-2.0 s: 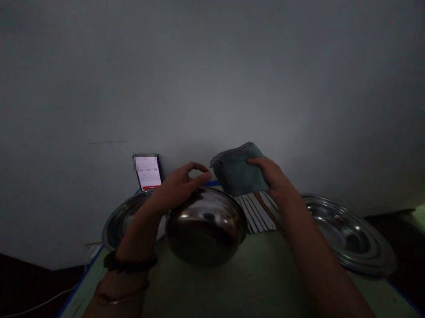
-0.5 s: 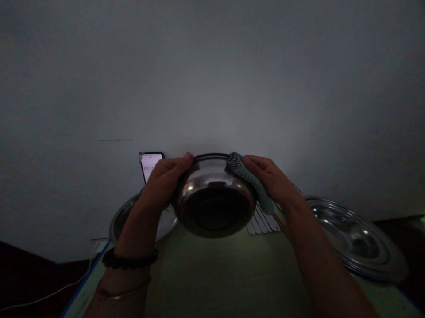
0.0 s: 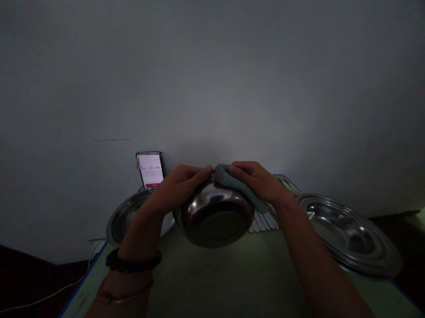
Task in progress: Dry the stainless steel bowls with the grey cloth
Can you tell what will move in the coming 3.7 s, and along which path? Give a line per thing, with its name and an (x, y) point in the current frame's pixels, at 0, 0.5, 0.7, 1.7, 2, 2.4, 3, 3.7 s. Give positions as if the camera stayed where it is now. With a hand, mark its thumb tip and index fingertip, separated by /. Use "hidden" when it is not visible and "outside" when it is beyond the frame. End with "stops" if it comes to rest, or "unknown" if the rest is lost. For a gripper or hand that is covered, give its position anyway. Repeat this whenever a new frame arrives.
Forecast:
stainless steel bowl: (215, 212) (218, 200) (214, 205) (215, 212) (215, 182) (211, 180) (210, 173) (218, 170)
grey cloth: (239, 185) (252, 177) (241, 181) (242, 186) (255, 170) (253, 170) (252, 166) (260, 163)
left hand: (215, 171)/(211, 192) (204, 162)/(204, 181) (206, 162)/(204, 183) (208, 168)/(208, 187) (181, 149)/(185, 163) (183, 148)/(187, 164) (173, 143)/(177, 158) (177, 145)/(184, 158)
right hand: (225, 172)/(228, 183) (236, 159)/(227, 168) (231, 162)/(223, 172) (229, 167)/(221, 175) (244, 151)/(233, 155) (241, 152)/(229, 155) (246, 150)/(237, 157) (249, 150)/(238, 156)

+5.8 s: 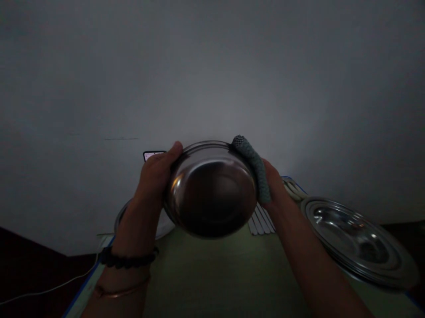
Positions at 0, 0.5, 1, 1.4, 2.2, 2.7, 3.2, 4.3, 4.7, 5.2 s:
stainless steel bowl: (211, 189) (211, 162) (205, 159) (203, 164) (210, 178) (216, 180) (227, 172) (226, 182) (201, 162) (232, 162)
grey cloth: (255, 165) (257, 164) (244, 169) (249, 147) (231, 163) (228, 164) (243, 152) (242, 157) (232, 164) (238, 156)
right hand: (245, 151)/(231, 156) (249, 154)/(232, 152) (244, 160)/(233, 155) (264, 146)/(248, 146) (240, 155)/(230, 141) (201, 182)/(194, 159) (223, 167)/(214, 142) (225, 165)/(213, 145) (238, 159)/(239, 138) (237, 159)/(247, 133)

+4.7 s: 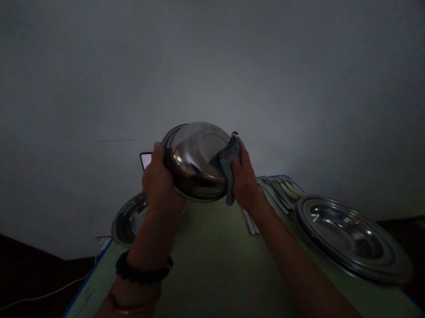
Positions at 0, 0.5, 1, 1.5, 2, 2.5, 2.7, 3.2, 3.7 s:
stainless steel bowl: (198, 163) (229, 163) (224, 175) (217, 174) (207, 166) (199, 165) (210, 166) (224, 172) (219, 172)
grey cloth: (228, 164) (235, 156) (256, 145) (258, 169) (248, 172) (214, 168) (233, 165) (235, 163) (227, 166)
left hand: (160, 143)/(171, 149) (217, 157)/(221, 176) (203, 150)/(205, 170) (189, 144)/(191, 171) (168, 140)/(181, 152) unknown
right hand: (234, 159)/(236, 137) (233, 159)/(243, 133) (257, 143)/(251, 136) (251, 144)/(243, 155) (251, 148)/(239, 158) (207, 177)/(208, 144) (232, 158)/(229, 136) (234, 157)/(223, 136) (212, 170)/(200, 148)

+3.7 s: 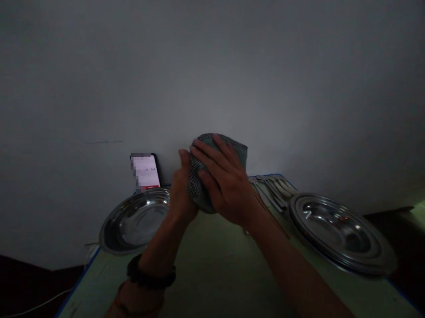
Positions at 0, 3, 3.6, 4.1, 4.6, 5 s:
stainless steel bowl: (209, 175) (195, 172) (186, 161) (222, 182) (218, 171) (197, 161)
grey cloth: (216, 168) (229, 173) (234, 170) (239, 168) (245, 169) (204, 186)
right hand: (202, 173)/(188, 150) (237, 156)/(224, 166) unknown

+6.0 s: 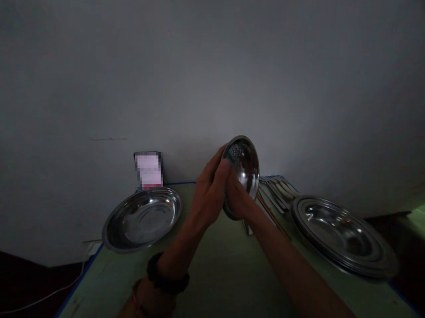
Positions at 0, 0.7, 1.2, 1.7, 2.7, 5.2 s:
stainless steel bowl: (240, 175) (212, 164) (198, 156) (224, 174) (266, 201) hidden
grey cloth: (232, 157) (217, 172) (198, 179) (210, 207) stops
small stainless steel bowl: (339, 230) (339, 230) (339, 230) (339, 230) (349, 216) (336, 232)
left hand: (226, 158)/(231, 144) (198, 153)/(197, 131) (183, 147)/(176, 132) unknown
right hand: (221, 167)/(213, 147) (211, 185)/(213, 163) (202, 184)/(193, 191) (254, 191)/(251, 183) (353, 210)/(349, 204) (209, 209)/(207, 202)

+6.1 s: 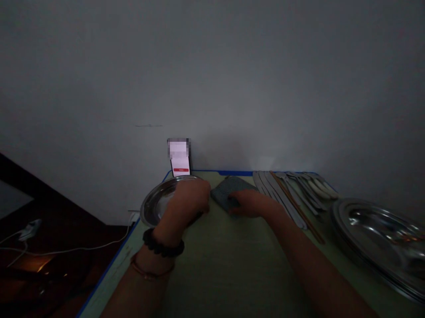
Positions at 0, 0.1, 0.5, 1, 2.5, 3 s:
grey cloth: (231, 193) (231, 193) (231, 193) (231, 193) (275, 145) (273, 141)
shallow stainless steel bowl: (173, 202) (169, 203) (170, 173) (184, 158) (230, 179) (241, 167)
left hand: (202, 205)/(201, 198) (201, 201)/(200, 197) (182, 175)/(180, 172) (181, 166)/(189, 159) (198, 164)/(208, 168) (202, 157)/(208, 170)

